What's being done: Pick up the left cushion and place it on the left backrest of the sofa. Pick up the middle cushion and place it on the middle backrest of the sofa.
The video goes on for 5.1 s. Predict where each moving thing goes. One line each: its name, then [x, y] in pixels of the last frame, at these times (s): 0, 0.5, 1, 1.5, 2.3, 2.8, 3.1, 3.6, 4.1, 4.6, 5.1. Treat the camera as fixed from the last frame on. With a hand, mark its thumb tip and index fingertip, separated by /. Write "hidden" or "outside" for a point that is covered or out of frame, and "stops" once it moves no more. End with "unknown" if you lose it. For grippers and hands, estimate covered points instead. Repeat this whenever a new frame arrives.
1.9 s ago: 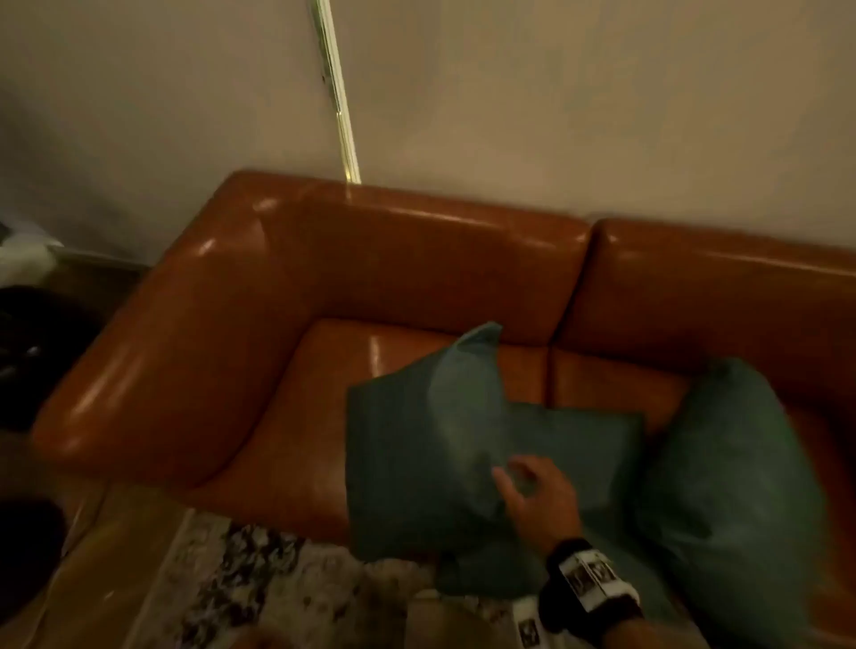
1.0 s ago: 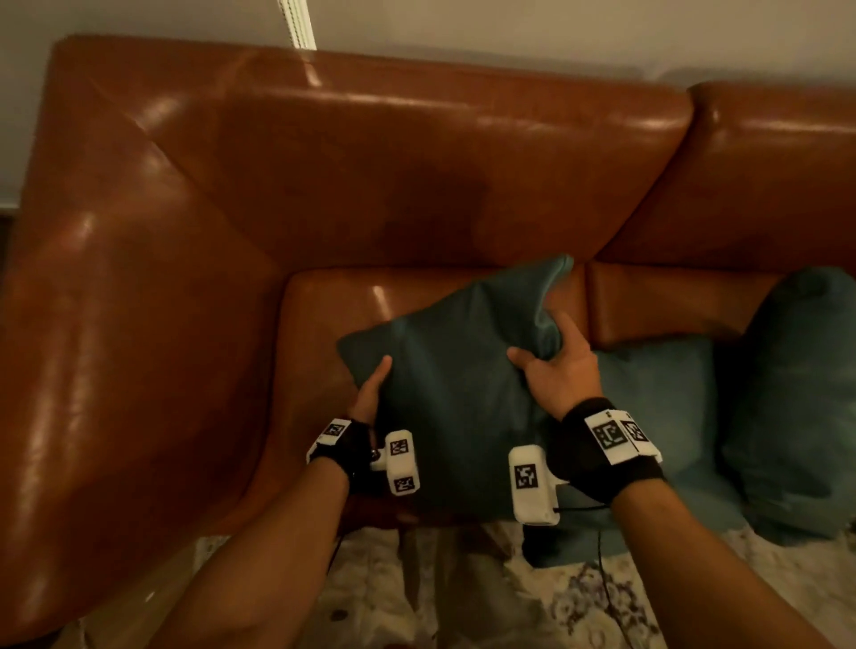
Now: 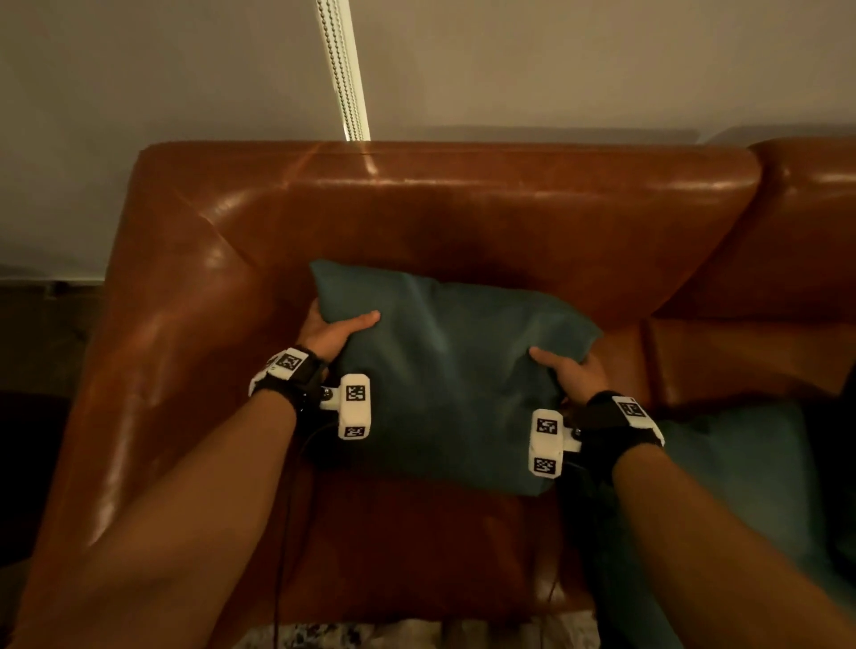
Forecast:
teal cushion: [452, 375] [443, 340] [434, 339] [431, 336] [387, 340] stops
teal cushion: [729, 502] [729, 502] [729, 502] [729, 502] [704, 533] [758, 455] [797, 362] [759, 321] [740, 319] [720, 319] [712, 320]
teal cushion: [845, 468] [845, 468] [845, 468] [845, 468] [845, 468] [845, 468] [845, 468] [845, 468] [845, 468] [845, 468] [793, 483]
left hand: [383, 314]/[348, 293] [362, 353]/[328, 313] [355, 348]/[320, 317] [360, 347]/[327, 316] [676, 486]/[611, 474] [753, 448]/[683, 402] [754, 402]/[680, 348] [703, 322]/[644, 296] [692, 319]/[639, 309] [714, 375]/[655, 359] outside/[797, 498]
right hand: [527, 349]/[548, 343] [536, 342]/[560, 338] [526, 334]/[554, 327] [539, 353]/[557, 334] [806, 458]/[824, 459] outside outside outside outside/[855, 295] outside/[851, 327] outside

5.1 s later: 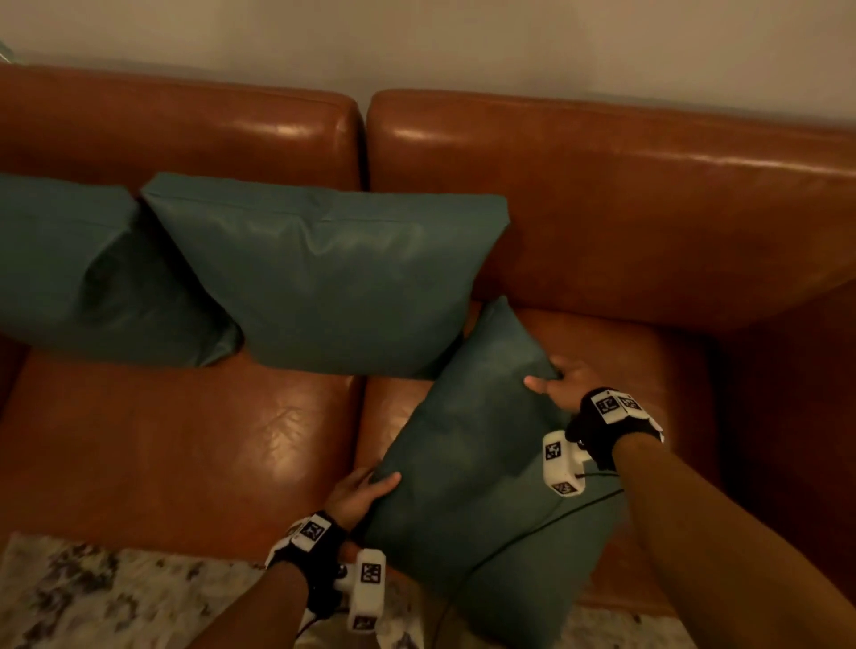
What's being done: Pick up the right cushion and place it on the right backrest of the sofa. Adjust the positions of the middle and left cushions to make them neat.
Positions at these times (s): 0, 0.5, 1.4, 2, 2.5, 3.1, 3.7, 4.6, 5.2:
teal cushion: [495, 475] [563, 365] [598, 335] [626, 316] [623, 315] [694, 315] [702, 326] stops
left hand: [404, 476]/[393, 471] [489, 407]/[459, 350] [575, 358]/[504, 319] [605, 332]/[530, 298] [601, 362]/[524, 316] [674, 357]/[589, 315] [597, 330]/[528, 299] [236, 296]/[204, 274] [262, 286]/[241, 267]
right hand: [516, 376]/[534, 370] [695, 343]/[695, 348] [719, 377]/[726, 327] [749, 354]/[750, 311] [730, 357]/[740, 314] [792, 363]/[803, 327] [713, 428]/[705, 447] [397, 303]/[466, 280] [407, 308]/[450, 289]

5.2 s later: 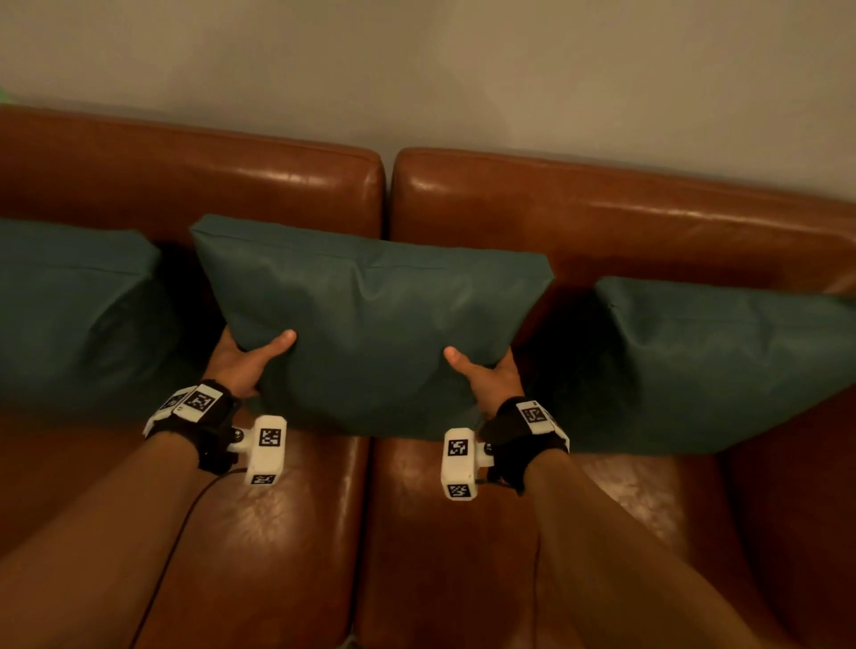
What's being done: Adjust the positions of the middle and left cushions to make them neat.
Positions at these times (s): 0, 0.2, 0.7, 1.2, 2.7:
teal cushion: [80, 318] [80, 318] [80, 318] [80, 318] [114, 319]
teal cushion: [368, 332] [376, 333] [376, 332] [374, 328] [191, 312]
left hand: [289, 334]/[261, 314] [295, 336]/[266, 317] [303, 328]/[266, 317] [297, 342]/[260, 326] outside
right hand: [445, 353]/[479, 333] [448, 355]/[481, 336] [439, 343]/[472, 325] [436, 366]/[501, 346] outside/[114, 317]

